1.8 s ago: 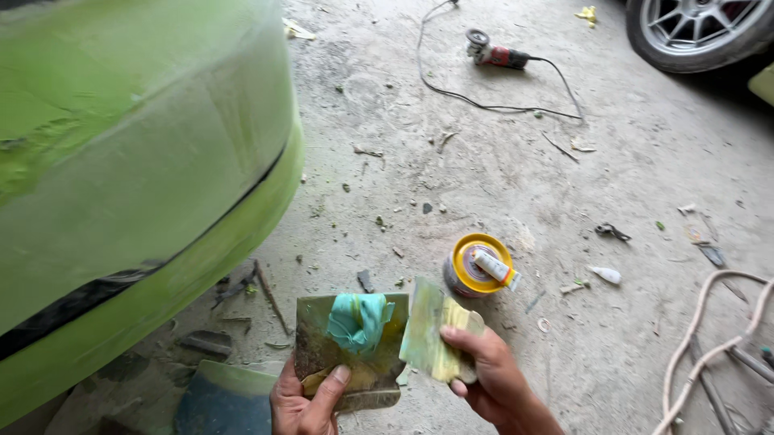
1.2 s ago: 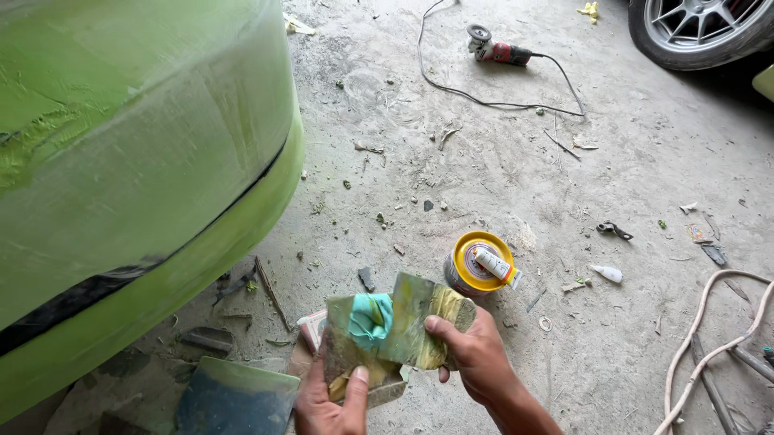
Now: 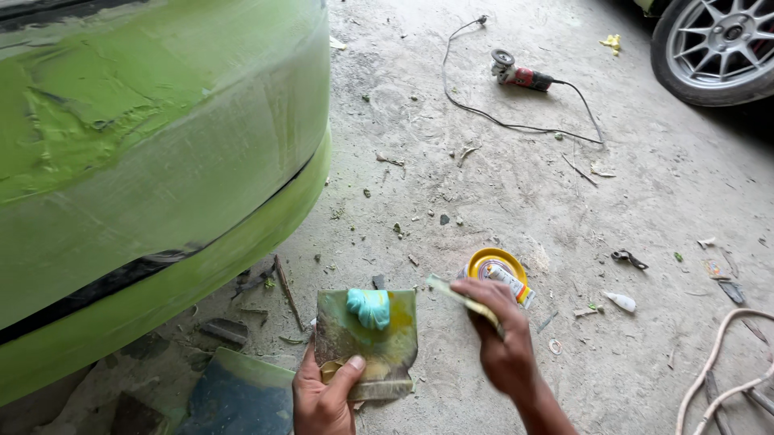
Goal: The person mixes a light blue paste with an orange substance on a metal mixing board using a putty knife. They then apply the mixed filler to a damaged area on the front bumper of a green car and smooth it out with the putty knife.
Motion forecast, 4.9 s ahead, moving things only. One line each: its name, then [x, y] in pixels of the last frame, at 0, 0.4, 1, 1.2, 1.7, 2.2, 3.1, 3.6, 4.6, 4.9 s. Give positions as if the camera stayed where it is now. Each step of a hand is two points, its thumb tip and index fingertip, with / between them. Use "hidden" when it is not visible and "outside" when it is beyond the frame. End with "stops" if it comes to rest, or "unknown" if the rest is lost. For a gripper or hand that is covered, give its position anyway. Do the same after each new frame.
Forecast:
metal mixing board: [366, 344] [366, 346] [364, 348] [378, 348] [384, 360] [365, 349] [375, 359] [377, 363] [364, 345] [366, 349]
putty knife with yellowish grip: [464, 304] [413, 336] [412, 351] [451, 312] [461, 301] [482, 301] [422, 328] [435, 330] [413, 332] [406, 333]
left hand: [358, 362]/[331, 320] [369, 360]/[352, 329] [368, 364]/[344, 327] [368, 367]/[357, 329] [367, 376]/[353, 329] [357, 366]/[329, 324] [391, 374]/[369, 322] [376, 377]/[364, 329] [366, 358]/[349, 325] [371, 366]/[352, 328]
right hand: [464, 309]/[450, 289] [424, 355]/[400, 333] [431, 359]/[406, 338] [467, 327]/[446, 322] [456, 303]/[444, 299] [486, 303]/[485, 301] [429, 326]/[430, 316] [462, 344]/[429, 335] [419, 350]/[402, 324] [423, 349]/[397, 327]

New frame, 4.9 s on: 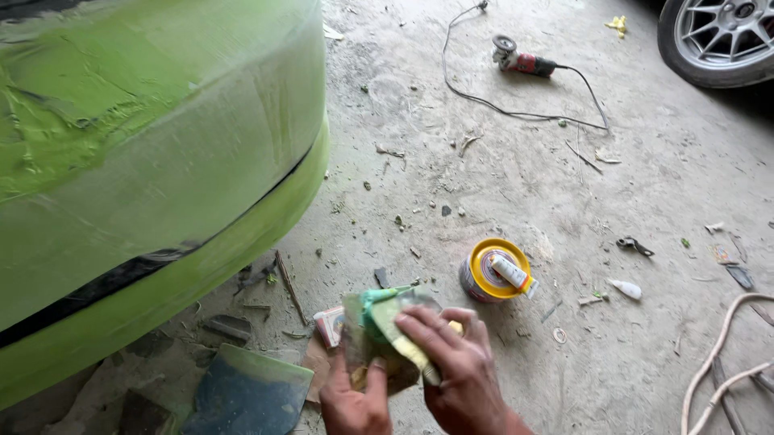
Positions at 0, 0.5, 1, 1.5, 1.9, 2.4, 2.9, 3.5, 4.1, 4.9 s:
metal mixing board: [371, 344] [398, 359] [378, 347] [378, 350] [374, 348] [381, 379] [373, 375] [372, 347] [399, 354] [380, 344]
putty knife with yellowish grip: [411, 329] [454, 304] [464, 324] [466, 317] [487, 295] [475, 306] [425, 327] [450, 324] [482, 302] [471, 289]
left hand: [376, 361]/[357, 323] [382, 373]/[365, 327] [367, 360]/[343, 318] [364, 360]/[344, 314] [358, 365]/[344, 322] [363, 390]/[374, 358] [358, 402]/[365, 399] [376, 367]/[343, 329] [387, 375]/[376, 328] [371, 366]/[353, 323]
right hand: [428, 345]/[402, 323] [472, 313]/[450, 314] [468, 319]/[457, 324] [471, 312]/[466, 308] [489, 304]/[485, 306] [478, 308]/[470, 296] [434, 323]/[423, 306] [457, 317]/[460, 304] [485, 312]/[482, 294] [476, 297]/[458, 281]

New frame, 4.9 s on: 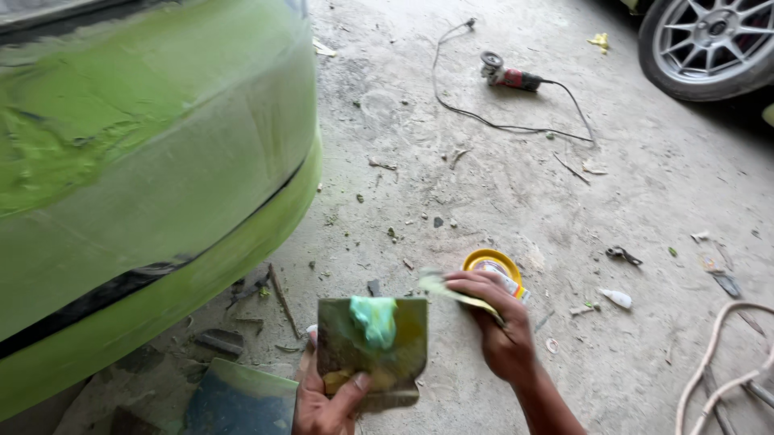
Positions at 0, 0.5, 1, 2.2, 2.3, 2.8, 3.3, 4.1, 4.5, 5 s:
metal mixing board: [371, 353] [363, 344] [363, 346] [372, 358] [362, 350] [378, 360] [370, 363] [342, 341] [355, 349] [367, 349]
putty knife with yellowish grip: [460, 296] [413, 335] [406, 333] [471, 300] [480, 305] [424, 331] [426, 342] [393, 350] [398, 337] [438, 307]
left hand: [363, 375]/[344, 332] [370, 364]/[351, 331] [368, 366]/[356, 333] [358, 375]/[319, 323] [355, 370]/[331, 328] [390, 378]/[367, 327] [375, 379]/[361, 332] [360, 358]/[314, 317] [366, 364]/[346, 325] [361, 372]/[335, 326]
right hand: [465, 303]/[447, 288] [421, 360]/[396, 335] [418, 354]/[397, 333] [479, 303]/[472, 301] [481, 310]/[478, 305] [421, 325]/[425, 322] [471, 357]/[426, 342] [418, 359]/[391, 337] [414, 355]/[392, 333] [451, 324]/[434, 314]

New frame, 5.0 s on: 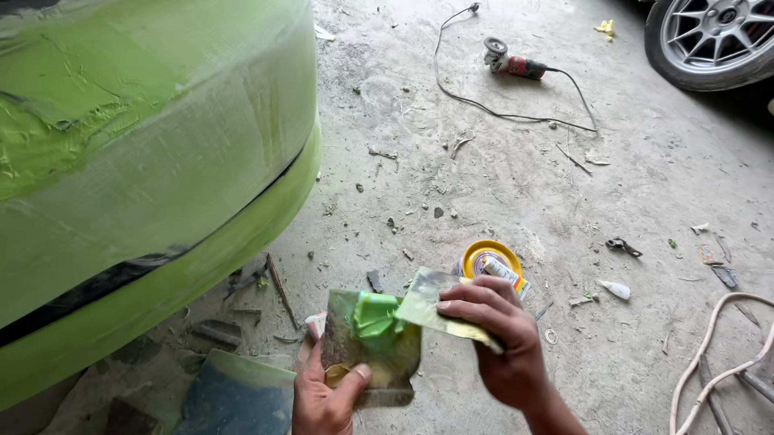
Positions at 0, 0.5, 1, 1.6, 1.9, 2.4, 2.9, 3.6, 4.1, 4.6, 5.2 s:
metal mixing board: [371, 348] [378, 358] [369, 353] [381, 359] [391, 360] [399, 369] [362, 341] [374, 347] [371, 347] [383, 360] [368, 345]
putty knife with yellowish grip: [445, 307] [456, 294] [480, 300] [426, 329] [454, 310] [446, 322] [414, 338] [415, 333] [445, 318] [457, 299] [469, 322]
left hand: [365, 371]/[338, 324] [364, 379]/[345, 329] [360, 373]/[335, 323] [392, 381]/[370, 323] [385, 380]/[373, 331] [384, 393]/[376, 339] [374, 360]/[317, 320] [378, 366]/[360, 331] [367, 367]/[348, 325] [368, 382]/[346, 328] [363, 369]/[334, 325]
right hand: [458, 324]/[440, 314] [464, 303]/[453, 291] [485, 305]/[482, 296] [425, 325]/[429, 319] [459, 321]/[444, 313] [462, 327]/[437, 325] [427, 360]/[405, 337] [426, 353]/[409, 328] [463, 331]/[445, 317] [464, 305]/[452, 293] [478, 327]/[477, 313]

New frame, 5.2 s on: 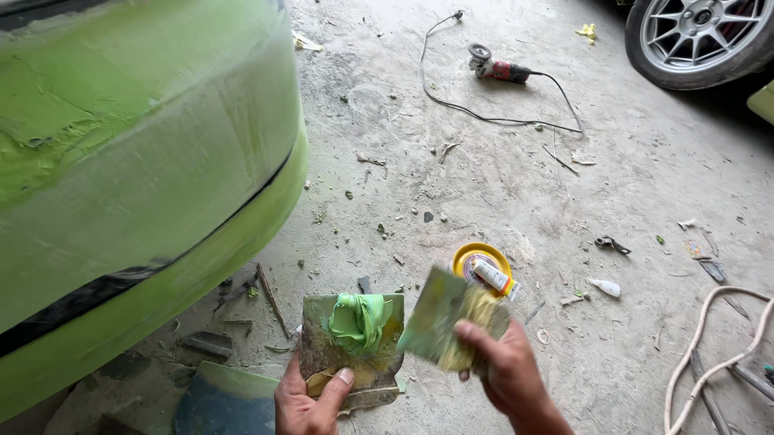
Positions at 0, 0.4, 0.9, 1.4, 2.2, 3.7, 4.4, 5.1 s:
metal mixing board: [352, 350] [366, 364] [365, 368] [379, 373] [364, 371] [363, 370] [349, 360] [395, 384]
putty knife with yellowish grip: [452, 324] [417, 334] [424, 345] [428, 308] [434, 330] [464, 318] stops
left hand: [347, 374]/[318, 332] [381, 384]/[353, 327] [365, 387]/[352, 332] [360, 395]/[348, 343] [346, 388]/[332, 338] [342, 388]/[316, 335] [333, 380]/[319, 340] [376, 406]/[377, 352]
right hand: [460, 328]/[460, 314] [413, 332]/[419, 330] [460, 356]/[427, 346] [442, 304]/[422, 302] [440, 332]/[417, 326] [477, 335]/[467, 308] [478, 325]/[465, 293] [453, 311]/[438, 283]

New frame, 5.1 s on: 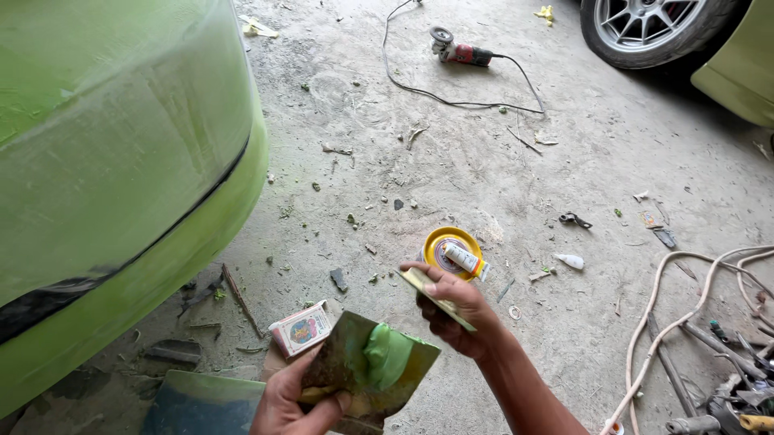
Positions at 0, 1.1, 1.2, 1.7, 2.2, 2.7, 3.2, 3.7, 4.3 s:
metal mixing board: [366, 373] [308, 400] [298, 394] [316, 349] [323, 348] [338, 354] [333, 359] [324, 336] [323, 340]
putty knife with yellowish grip: [435, 297] [334, 331] [335, 344] [412, 328] [396, 318] [385, 324] [382, 340] [414, 297] [358, 342]
left hand: [348, 397]/[346, 344] [306, 403]/[332, 407] [306, 393]/[313, 375] [310, 371]/[281, 335] [327, 371]/[294, 335] [352, 369]/[328, 324] [337, 377]/[319, 329] [321, 357]/[287, 318] [325, 364]/[303, 311]
right hand: [421, 296]/[405, 269] [341, 319]/[335, 299] [349, 330]/[341, 302] [419, 314]/[415, 301] [400, 308]/[398, 293] [385, 311]/[381, 298] [423, 351]/[396, 353] [416, 307]/[398, 288] [370, 353]/[351, 332]

